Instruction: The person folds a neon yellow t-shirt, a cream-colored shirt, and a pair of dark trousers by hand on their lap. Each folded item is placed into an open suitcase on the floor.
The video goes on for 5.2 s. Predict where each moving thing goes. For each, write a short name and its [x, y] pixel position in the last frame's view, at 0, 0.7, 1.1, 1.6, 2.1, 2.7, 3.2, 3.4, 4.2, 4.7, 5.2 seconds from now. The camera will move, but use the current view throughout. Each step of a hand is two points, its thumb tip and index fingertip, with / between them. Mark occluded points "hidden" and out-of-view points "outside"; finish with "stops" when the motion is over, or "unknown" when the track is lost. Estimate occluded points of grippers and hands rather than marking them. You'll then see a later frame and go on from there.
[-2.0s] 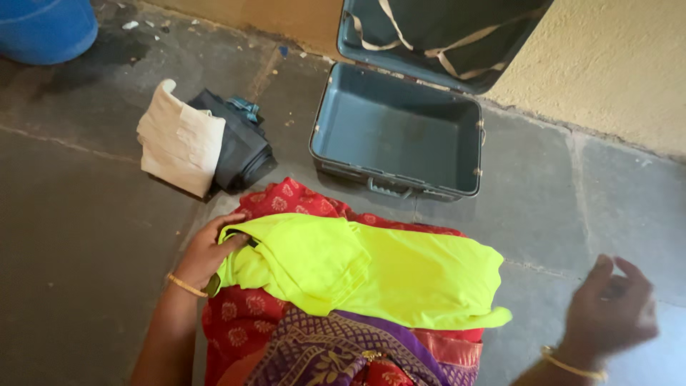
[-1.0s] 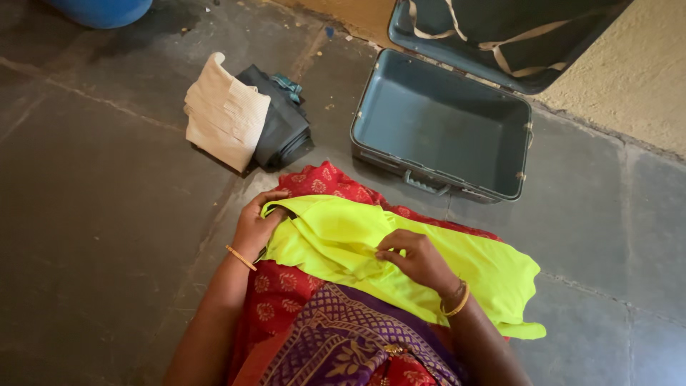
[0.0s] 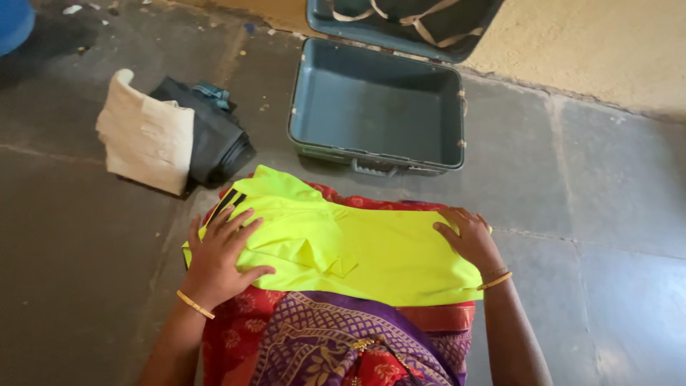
neon yellow t-shirt: [343, 247] [351, 248] [353, 245] [359, 86] [339, 254] [344, 254] [344, 254] [344, 255] [347, 250] [344, 233] [352, 216]
left hand: [269, 268]/[255, 223] [263, 263]/[265, 232] [210, 227]/[219, 213] [92, 26]/[109, 4] [171, 336]/[210, 314] [191, 257]/[196, 260] [207, 348]/[205, 273] [233, 332]/[243, 307] [217, 282]/[220, 284] [195, 255]/[212, 248] [178, 189]/[184, 181]
right hand: [436, 226]/[440, 211] [468, 229]/[473, 225] [481, 276]/[483, 262] [656, 100]/[654, 93] [485, 325]/[479, 306] [490, 269]/[483, 265] [481, 337]/[485, 322] [465, 353]/[469, 335] [498, 300]/[483, 288] [501, 257]/[479, 251] [533, 206]/[527, 205]

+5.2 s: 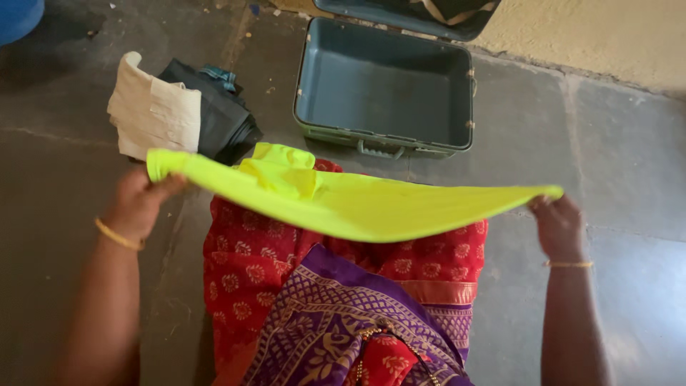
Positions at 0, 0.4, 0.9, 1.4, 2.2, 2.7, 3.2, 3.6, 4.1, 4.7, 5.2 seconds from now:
neon yellow t-shirt: [354, 206] [371, 106] [371, 143] [357, 127] [345, 236] [350, 241] [350, 237] [346, 237] [353, 241] [352, 235] [347, 227]
left hand: [177, 179]/[183, 170] [144, 43]/[133, 20] [161, 58]/[149, 26] [171, 72]/[159, 54] [186, 269]/[190, 254] [279, 156]/[255, 163] [269, 152]/[261, 133] [269, 137]/[270, 120] [230, 227]/[234, 208] [257, 258]/[251, 238] [252, 241]/[251, 239]
right hand: [540, 196]/[534, 195] [636, 120]/[640, 99] [603, 126]/[633, 88] [583, 121]/[586, 110] [509, 284]/[502, 267] [445, 238]/[465, 212] [465, 233]/[485, 216] [463, 230]/[483, 211] [459, 227]/[479, 210] [320, 232]/[307, 224] [323, 249]/[321, 240]

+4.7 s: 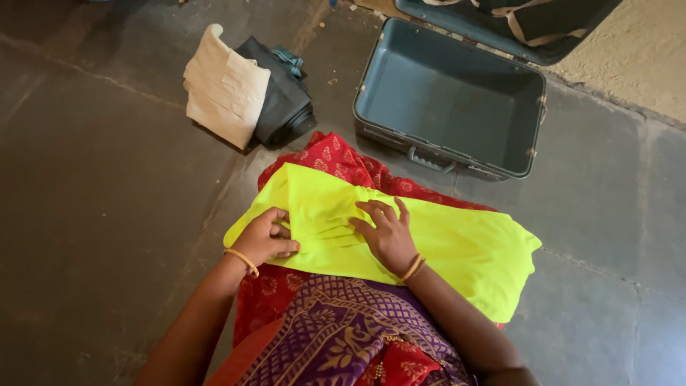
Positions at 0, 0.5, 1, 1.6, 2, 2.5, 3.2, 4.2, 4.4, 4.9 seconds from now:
neon yellow t-shirt: [391, 238] [388, 228] [389, 242] [379, 243] [386, 244] [297, 221] [307, 223] [312, 221] [308, 219] [321, 207]
left hand: [297, 243]/[294, 222] [295, 226]/[293, 223] [289, 219]/[267, 202] [332, 247]/[336, 209] [333, 238]/[333, 208] [193, 195]/[262, 186] [205, 197]/[210, 194] [363, 308]/[379, 291] [362, 307]/[379, 288] [331, 171]/[313, 94]
right hand: [363, 230]/[353, 220] [363, 247]/[363, 239] [437, 253]/[447, 238] [539, 291]/[500, 283] [554, 270]/[533, 253] [362, 253]/[350, 200] [381, 228]/[374, 233] [384, 193]/[376, 192] [381, 218]/[364, 218] [365, 180]/[348, 170]

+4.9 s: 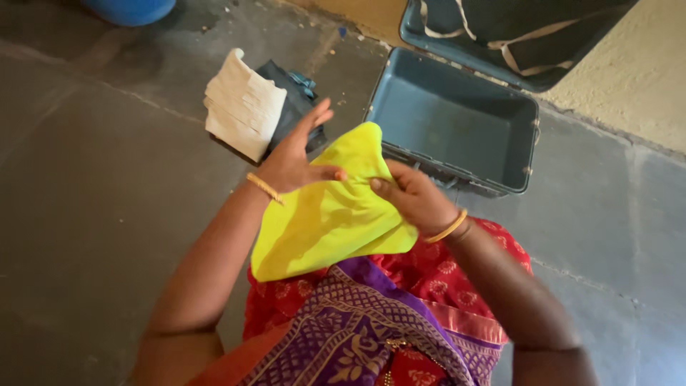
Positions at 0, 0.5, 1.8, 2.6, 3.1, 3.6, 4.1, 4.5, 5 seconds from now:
neon yellow t-shirt: [330, 212] [349, 152] [317, 231] [318, 221] [317, 220] [310, 210] [440, 97] [450, 105] [396, 108]
left hand: [343, 175]/[328, 105] [335, 83]/[342, 83] [266, 208]/[285, 211] [329, 241]/[319, 197] [326, 247]/[315, 201] [231, 245]/[246, 205] [323, 244]/[304, 207] [311, 241]/[308, 217] [305, 236]/[300, 217]
right hand: [374, 184]/[357, 176] [402, 130]/[394, 114] [354, 202]/[351, 200] [373, 250]/[373, 247] [361, 248]/[372, 224] [316, 242]/[308, 221] [468, 80]/[458, 87] [456, 85]/[461, 91] [415, 104]/[421, 102]

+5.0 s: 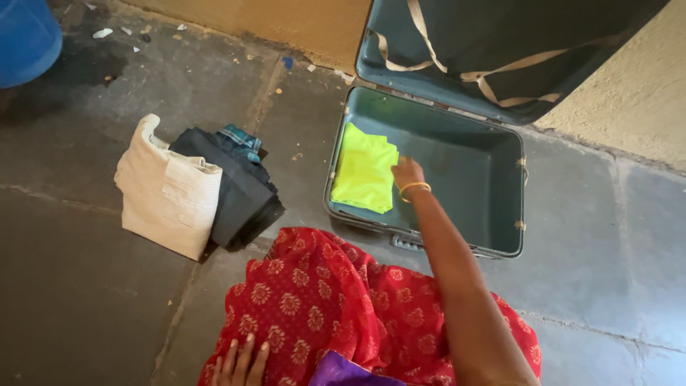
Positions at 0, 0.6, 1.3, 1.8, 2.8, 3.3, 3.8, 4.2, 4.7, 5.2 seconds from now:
neon yellow t-shirt: [364, 172] [373, 187] stops
cream-colored shirt: [168, 192] [168, 192] [239, 212] [367, 343] [362, 345] [398, 337] [401, 352] [403, 355] [417, 379] [409, 365]
left hand: [273, 366]/[265, 339] [214, 260]/[168, 243] [217, 233]/[228, 222] [265, 353]/[278, 330] outside/[357, 379] [235, 372]/[241, 361] [233, 385]/[224, 372] outside outside outside
right hand: [386, 160]/[392, 155] [434, 245]/[443, 225] [466, 246]/[467, 235] [473, 292]/[439, 281] [416, 358]/[428, 314] [535, 360]/[562, 329] outside outside/[481, 385] outside outside

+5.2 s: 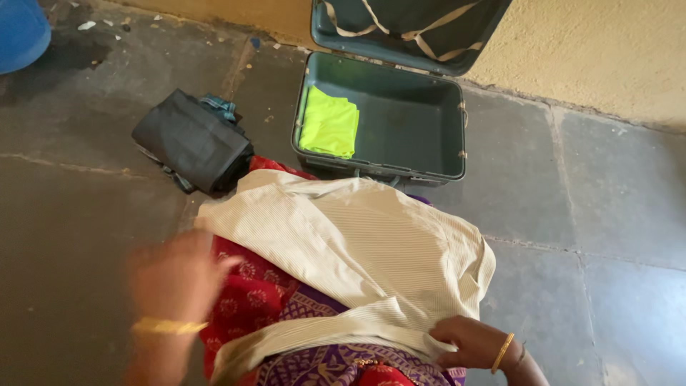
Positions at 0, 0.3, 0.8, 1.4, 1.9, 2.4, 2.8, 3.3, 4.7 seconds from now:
cream-colored shirt: [364, 252] [366, 254] [386, 168] [336, 244] [341, 241] [330, 236] [342, 244] [337, 247] [326, 249]
left hand: [236, 270]/[198, 246] [357, 288]/[356, 257] [178, 123]/[201, 105] [181, 313]/[200, 299] [308, 298]/[313, 270] [382, 270]/[387, 270] [436, 290]/[449, 252] [406, 349]/[430, 347] [166, 308]/[176, 292]
right hand: [434, 365]/[435, 341] [410, 340]/[404, 326] [581, 140]/[580, 135] [480, 325]/[472, 311] [443, 307]/[442, 283] [439, 342]/[455, 317] [521, 381]/[514, 362] [510, 261]/[474, 239] [496, 285]/[476, 268]

